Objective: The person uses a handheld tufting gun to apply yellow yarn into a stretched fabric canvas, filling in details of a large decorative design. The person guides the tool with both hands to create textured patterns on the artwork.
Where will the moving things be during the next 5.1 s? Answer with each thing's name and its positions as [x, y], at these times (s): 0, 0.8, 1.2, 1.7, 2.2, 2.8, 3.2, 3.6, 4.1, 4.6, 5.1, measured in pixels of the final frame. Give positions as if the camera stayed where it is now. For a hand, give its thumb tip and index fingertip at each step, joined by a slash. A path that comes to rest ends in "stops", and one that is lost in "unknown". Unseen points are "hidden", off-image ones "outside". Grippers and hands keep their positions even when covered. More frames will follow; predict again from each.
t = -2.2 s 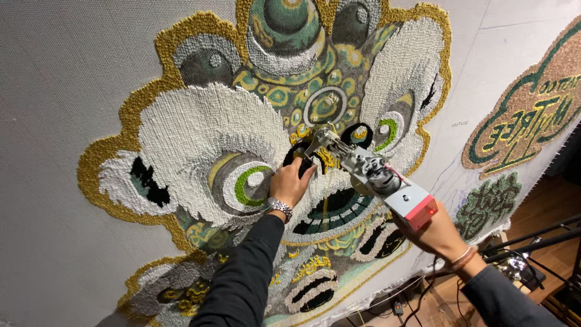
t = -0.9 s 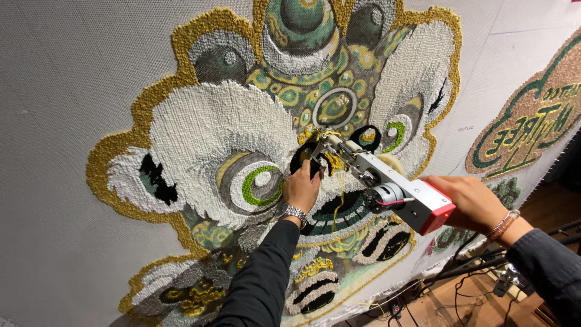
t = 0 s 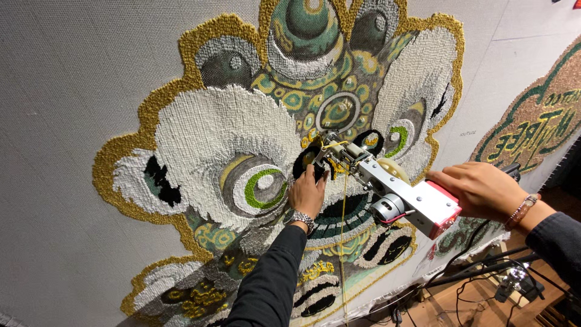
silver and red tufting gun: [392, 188] [447, 203] [479, 201] [455, 221] [435, 230] [440, 231] [452, 235] [455, 235] [458, 241] [468, 253] [467, 254]
left hand: [325, 172]/[313, 162] [389, 182]/[387, 186] [407, 192]/[402, 195] [338, 160]/[334, 132] [338, 141]/[334, 126] [336, 141]/[332, 131] [339, 170]/[334, 137] [393, 218]/[358, 185] [398, 228]/[392, 226] [404, 243]/[400, 243] [387, 251]/[388, 262]
right hand: [440, 198]/[426, 172] [489, 215]/[474, 184] [490, 246]/[481, 225] [468, 254]/[457, 259] [450, 276]/[440, 272] [452, 288]/[439, 273] [453, 283]/[446, 292] [465, 290]/[462, 297] [477, 301]/[447, 280] [491, 313]/[459, 292] [492, 315]/[457, 293]

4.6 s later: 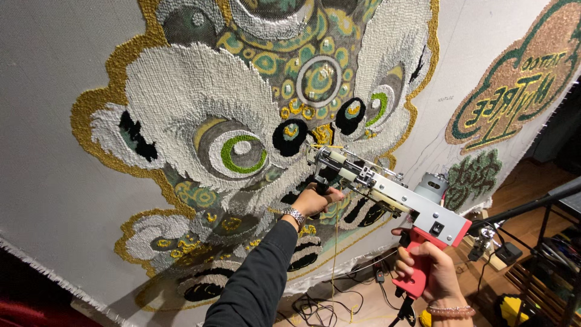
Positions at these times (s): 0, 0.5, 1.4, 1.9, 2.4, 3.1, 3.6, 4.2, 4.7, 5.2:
silver and red tufting gun: [404, 200] [402, 201] [401, 168] [397, 163] [379, 150] [366, 150] [365, 148] [355, 152] [350, 155] [347, 161]
left hand: [351, 192]/[350, 194] [337, 200]/[337, 209] [338, 168]/[332, 173] [335, 165]/[331, 169] [324, 153]/[314, 158] [298, 141]/[285, 145] [300, 139]/[286, 144] [299, 137]/[287, 145] [300, 139]/[289, 145] [297, 141]/[289, 137]
right hand: [416, 248]/[396, 234] [416, 249]/[394, 234] [410, 214]/[390, 201] [405, 208]/[385, 197] [376, 188]/[363, 179] [355, 179]/[349, 181] [353, 182]/[348, 182] [351, 189]/[350, 187] [352, 196]/[359, 176] [365, 197]/[368, 184]

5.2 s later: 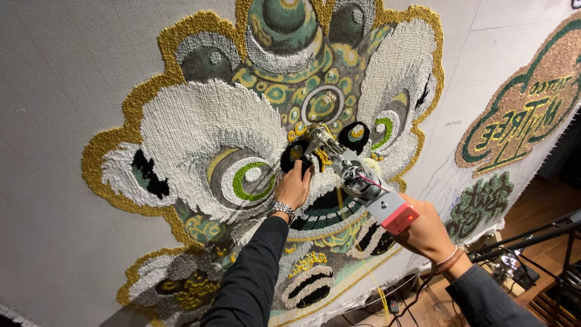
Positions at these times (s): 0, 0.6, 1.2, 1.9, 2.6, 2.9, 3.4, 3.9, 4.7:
silver and red tufting gun: [365, 184] [367, 187] [398, 181] [442, 178] [430, 170] [427, 166] [409, 156] [385, 158] [385, 160]
left hand: [312, 165]/[303, 161] [310, 167]/[302, 158] [353, 170]/[347, 164] [377, 178]/[378, 182] [362, 191]/[366, 196] [359, 188]/[363, 194] [352, 170]/[342, 175] [323, 169]/[308, 159] [318, 174]/[305, 162]
right hand: [387, 221]/[389, 207] [386, 226]/[391, 203] [418, 219]/[421, 192] [461, 219]/[448, 209] [450, 207]/[432, 194] [448, 204]/[432, 191] [431, 184]/[431, 157] [420, 185]/[415, 157] [416, 181]/[417, 167]

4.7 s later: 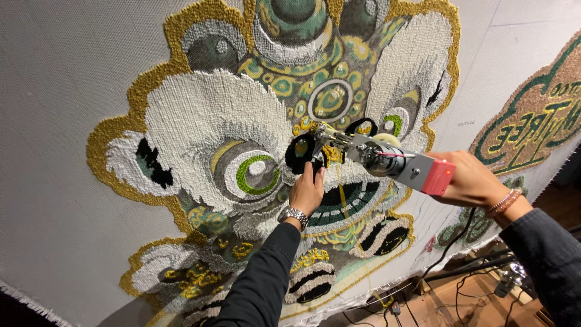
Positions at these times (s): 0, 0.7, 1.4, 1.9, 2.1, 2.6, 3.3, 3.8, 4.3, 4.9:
silver and red tufting gun: [390, 161] [392, 161] [392, 161] [393, 163] [392, 164] [393, 165] [401, 167] [441, 182] [440, 201] [435, 200]
left hand: [321, 171]/[309, 159] [321, 168]/[310, 160] [317, 167]/[307, 161] [316, 167]/[307, 164] [314, 166]/[304, 161] [316, 161]/[304, 157] [338, 162]/[322, 159] [386, 172]/[387, 175] [333, 148]/[322, 122] [317, 144]/[318, 118]
right hand: [422, 184]/[423, 169] [419, 188]/[426, 179] [407, 198]/[403, 192] [404, 203]/[399, 202] [400, 202]/[393, 205] [395, 203]/[382, 201] [406, 208]/[385, 198] [457, 229]/[428, 216] [449, 248]/[421, 230] [443, 249]/[416, 231]

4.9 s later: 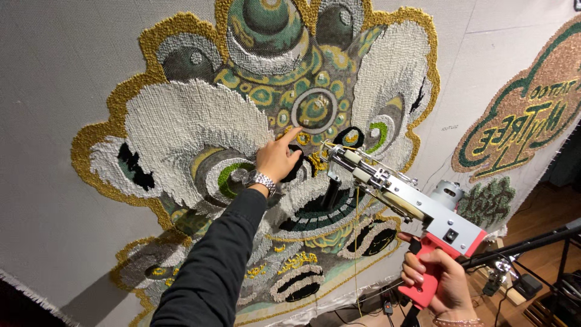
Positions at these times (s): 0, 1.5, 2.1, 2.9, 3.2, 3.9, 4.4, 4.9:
silver and red tufting gun: [418, 206] [401, 186] [399, 184] [369, 170] [371, 169] [397, 175] [428, 188] [434, 205]
left hand: [302, 150]/[303, 125] [344, 185]/[343, 190] [344, 187]/[345, 187] [309, 169]/[295, 159] [308, 167]/[294, 158] [347, 165]/[337, 153] [367, 177]/[366, 175] [311, 148]/[300, 125]
right hand: [425, 255]/[400, 237] [412, 231]/[387, 217] [408, 229]/[386, 215] [369, 208]/[361, 209] [369, 210]/[360, 207] [409, 218]/[404, 220] [439, 241]/[438, 240] [439, 256]/[414, 237]

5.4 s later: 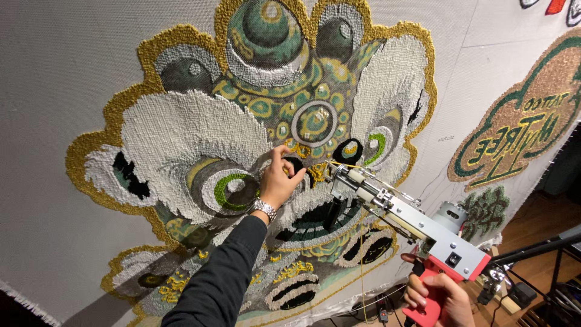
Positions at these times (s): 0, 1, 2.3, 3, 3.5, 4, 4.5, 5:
silver and red tufting gun: [419, 227] [426, 235] [406, 201] [412, 208] [396, 201] [399, 200] [411, 199] [403, 196]
left hand: [305, 169]/[290, 150] [332, 210]/[328, 198] [357, 227]/[354, 231] [364, 231]/[363, 243] [347, 224]/[346, 229] [345, 227]/[345, 243] [353, 214]/[343, 221] [335, 211]/[328, 209]
right hand: [429, 276]/[411, 261] [440, 292]/[436, 295] [446, 212]/[431, 231] [455, 221]/[438, 239] [437, 215]/[422, 233] [439, 215]/[424, 229] [439, 220]/[435, 228] [427, 213]/[426, 226]

